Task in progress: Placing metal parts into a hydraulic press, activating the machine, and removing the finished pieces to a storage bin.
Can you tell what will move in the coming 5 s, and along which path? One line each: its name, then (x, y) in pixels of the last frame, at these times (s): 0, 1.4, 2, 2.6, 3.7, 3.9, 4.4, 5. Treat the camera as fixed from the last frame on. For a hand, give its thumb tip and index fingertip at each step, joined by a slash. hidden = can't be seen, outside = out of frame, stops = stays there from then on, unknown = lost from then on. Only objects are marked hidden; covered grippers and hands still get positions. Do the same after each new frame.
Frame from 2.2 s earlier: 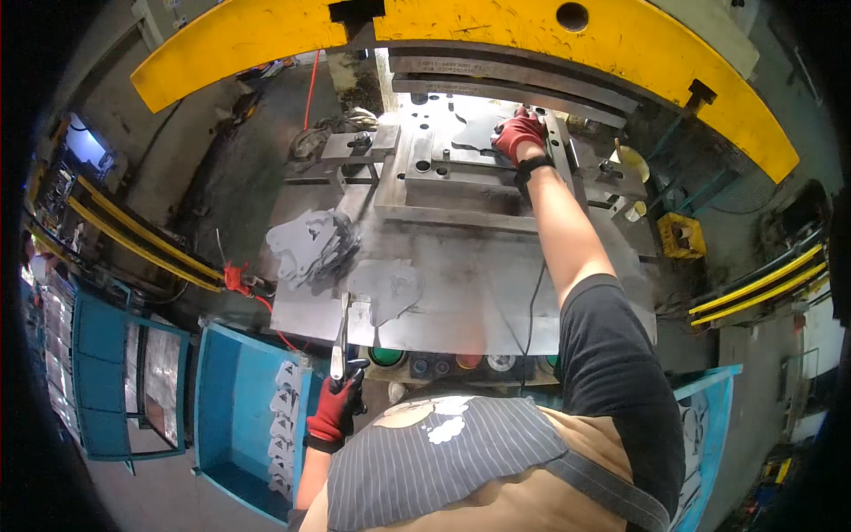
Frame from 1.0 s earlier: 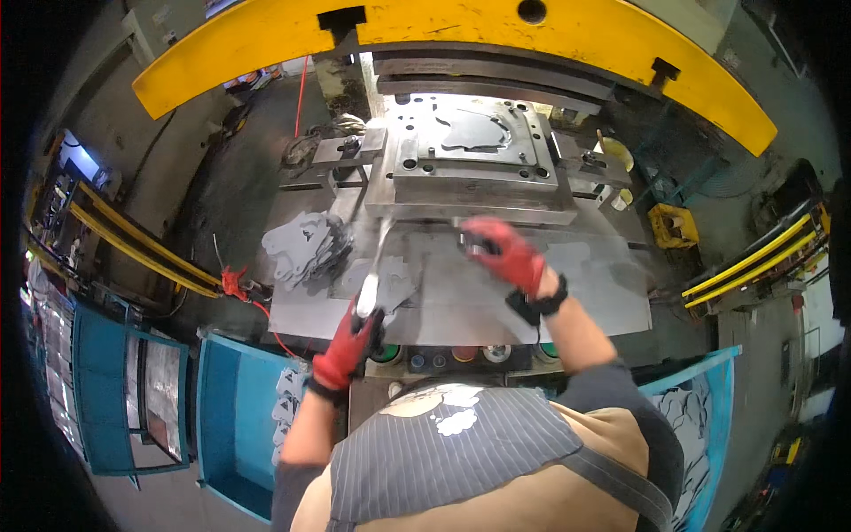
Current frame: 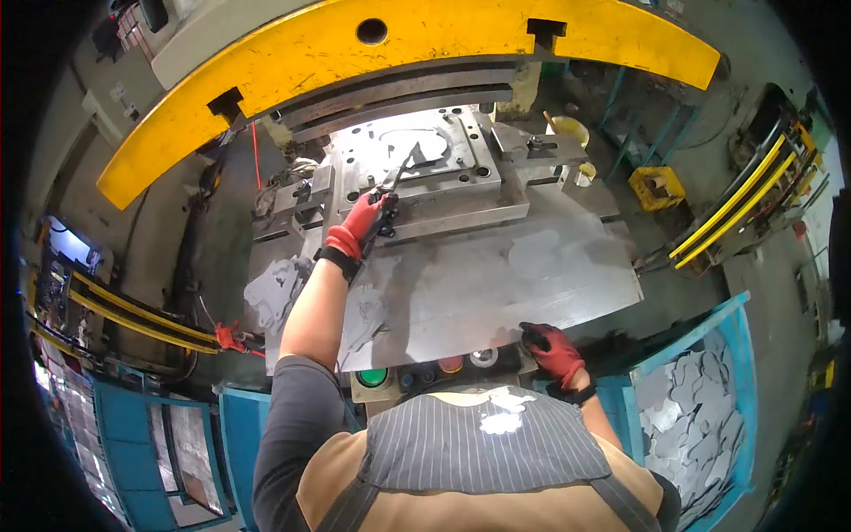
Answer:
long metal pliers: (394, 180) (401, 182) (380, 183) (308, 359) hidden hidden hidden (280, 411)
left hand: (388, 193)/(392, 197) (403, 195)/(411, 200) (366, 219)/(383, 215) (332, 387)/(323, 375) (371, 379)/(373, 382) (372, 378)/(372, 383) (368, 379)/(372, 380) (299, 407)/(298, 401)
right hand: (528, 345)/(527, 326) (531, 351)/(531, 332) (532, 338)/(531, 320) (411, 155)/(419, 154) (557, 340)/(553, 336) (552, 345)/(550, 340) (550, 343)/(554, 336) (547, 278)/(564, 259)

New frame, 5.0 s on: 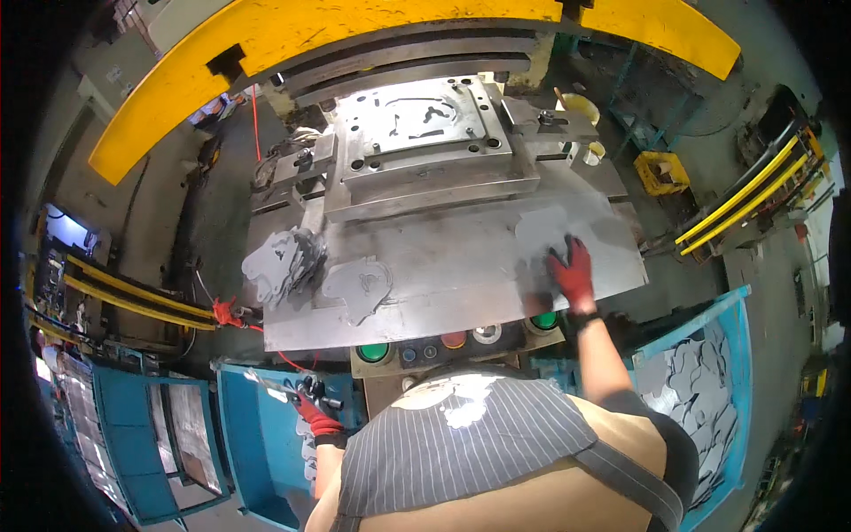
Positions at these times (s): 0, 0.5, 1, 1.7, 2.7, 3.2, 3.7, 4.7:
long metal pliers: (277, 390) (344, 306) (395, 147) (326, 244) (330, 355) (312, 352) (302, 389) hidden
flat gray metal plate: (420, 118) (420, 118) (420, 118) (357, 165) (359, 290) stops
flat gray metal plate: (548, 237) (489, 295) (527, 267) (558, 273) (423, 113) (409, 120) (418, 116) (418, 116)
left hand: (296, 385)/(295, 379) (362, 338)/(359, 330) (401, 162)/(397, 160) (341, 282)/(345, 280) (348, 376)/(361, 369) (333, 372)/(343, 366) (329, 397)/(328, 394) (371, 364)/(369, 364)
right hand: (552, 255)/(570, 236) (467, 330)/(470, 284) (556, 308)/(557, 287) (579, 300)/(573, 294) (439, 107)/(441, 104) (412, 119)/(417, 106) (610, 286)/(605, 277) (552, 327)/(549, 317)

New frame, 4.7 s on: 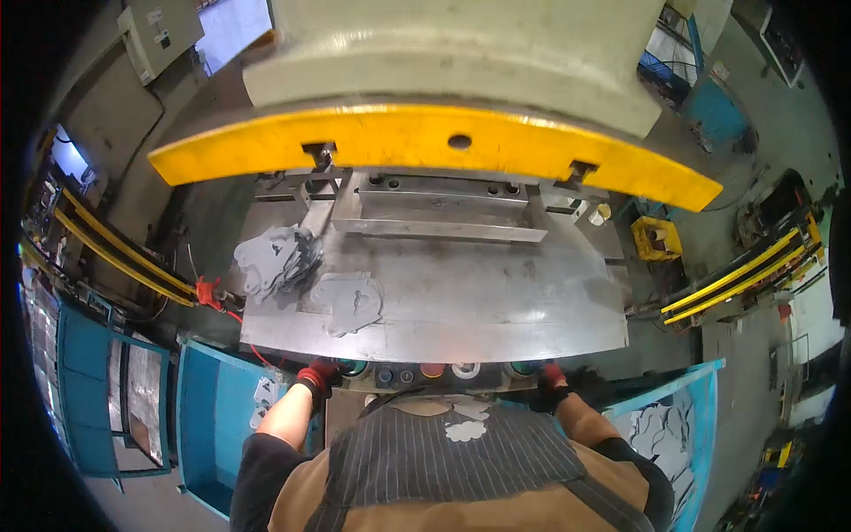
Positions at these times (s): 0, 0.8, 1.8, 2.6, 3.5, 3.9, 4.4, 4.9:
long metal pliers: hidden (205, 391) (414, 145) (338, 340) (391, 275) (398, 280) stops
flat gray metal plate: (447, 144) (447, 144) (448, 119) (353, 299) stops
left hand: (344, 373)/(343, 373) (234, 387)/(235, 382) (418, 163)/(418, 161) (340, 363)/(349, 361) (405, 292)/(388, 276) (414, 330)/(401, 304) (365, 385)/(365, 379) (371, 381)/(369, 374)
right hand: (529, 373)/(528, 363) (545, 353)/(554, 337) (495, 322)/(515, 295) stops

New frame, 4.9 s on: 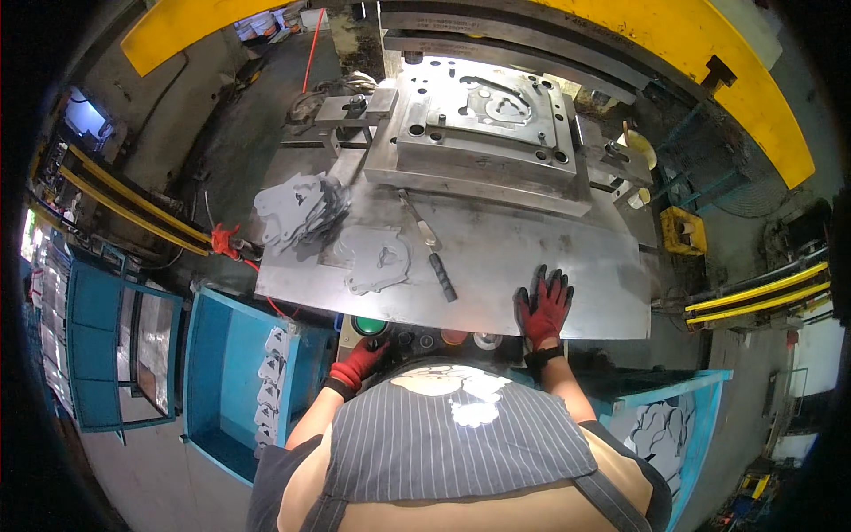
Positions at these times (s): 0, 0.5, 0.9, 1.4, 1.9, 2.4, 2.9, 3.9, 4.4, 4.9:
red air blow gun: (223, 241) (223, 241) (223, 241) (224, 237) (177, 283) (401, 296) (527, 215) (522, 135) (511, 181) (533, 175)
left hand: (388, 343)/(386, 335) (354, 334)/(353, 332) (226, 275)/(214, 273) (226, 234)/(219, 232) (174, 291)/(157, 279) (393, 332)/(383, 283) (436, 350)/(447, 313) (450, 345)/(452, 299) (456, 351)/(465, 310) (451, 349)/(458, 307)
right hand: (522, 298)/(547, 269) (524, 294)/(546, 267) (528, 295)/(547, 270) (530, 297)/(549, 273) (526, 289)/(543, 265) (373, 321)/(377, 282) (522, 213)/(504, 195) (521, 118)/(511, 128) (518, 177)/(498, 185) (528, 168)/(508, 172)

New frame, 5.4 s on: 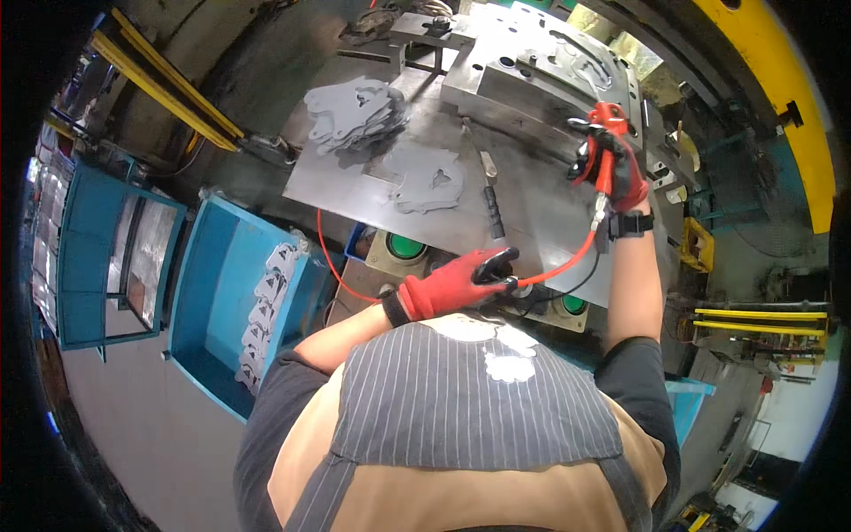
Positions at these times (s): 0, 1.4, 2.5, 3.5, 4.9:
red air blow gun: (608, 138) (606, 124) (614, 152) (438, 217) (259, 136)
left hand: (503, 290)/(510, 250) (501, 295)/(502, 259) (497, 293)/(502, 261) (441, 262)/(421, 202) (272, 155)/(242, 161)
right hand: (605, 130)/(582, 127) (606, 118)/(583, 109) (615, 147)/(594, 146) (410, 234)/(413, 201) (457, 254)/(457, 227)

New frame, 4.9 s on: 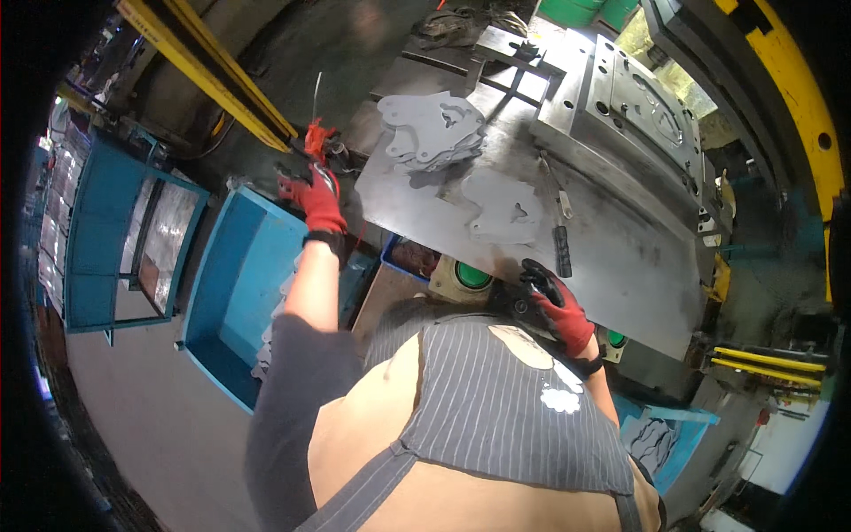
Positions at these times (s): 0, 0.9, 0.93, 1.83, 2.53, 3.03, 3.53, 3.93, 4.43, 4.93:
flat gray metal plate: (503, 206) (503, 206) (503, 206) (494, 206) (489, 219) (473, 258) (484, 229) (512, 210) (525, 222) (433, 98)
small stack of stamped plates: (503, 209) (503, 209) (503, 209) (493, 208) (489, 222) (473, 261) (483, 231) (510, 214) (524, 227) (433, 101)
left hand: (327, 162)/(291, 164) (411, 168)/(415, 109) (409, 170)/(411, 109) (476, 254)/(469, 212) (455, 237)/(425, 211) (464, 280)/(464, 260) (464, 267)/(459, 236) (477, 206)/(480, 186) (498, 199)/(493, 179) (400, 94)/(377, 85)
right hand: (537, 298)/(536, 269) (543, 299)/(543, 273) (545, 300)/(545, 273) (503, 216)/(523, 181) (501, 243)/(521, 188) (481, 274)/(494, 225) (506, 262)/(497, 231) (532, 247)/(534, 213) (534, 247)/(542, 215) (471, 111)/(478, 77)

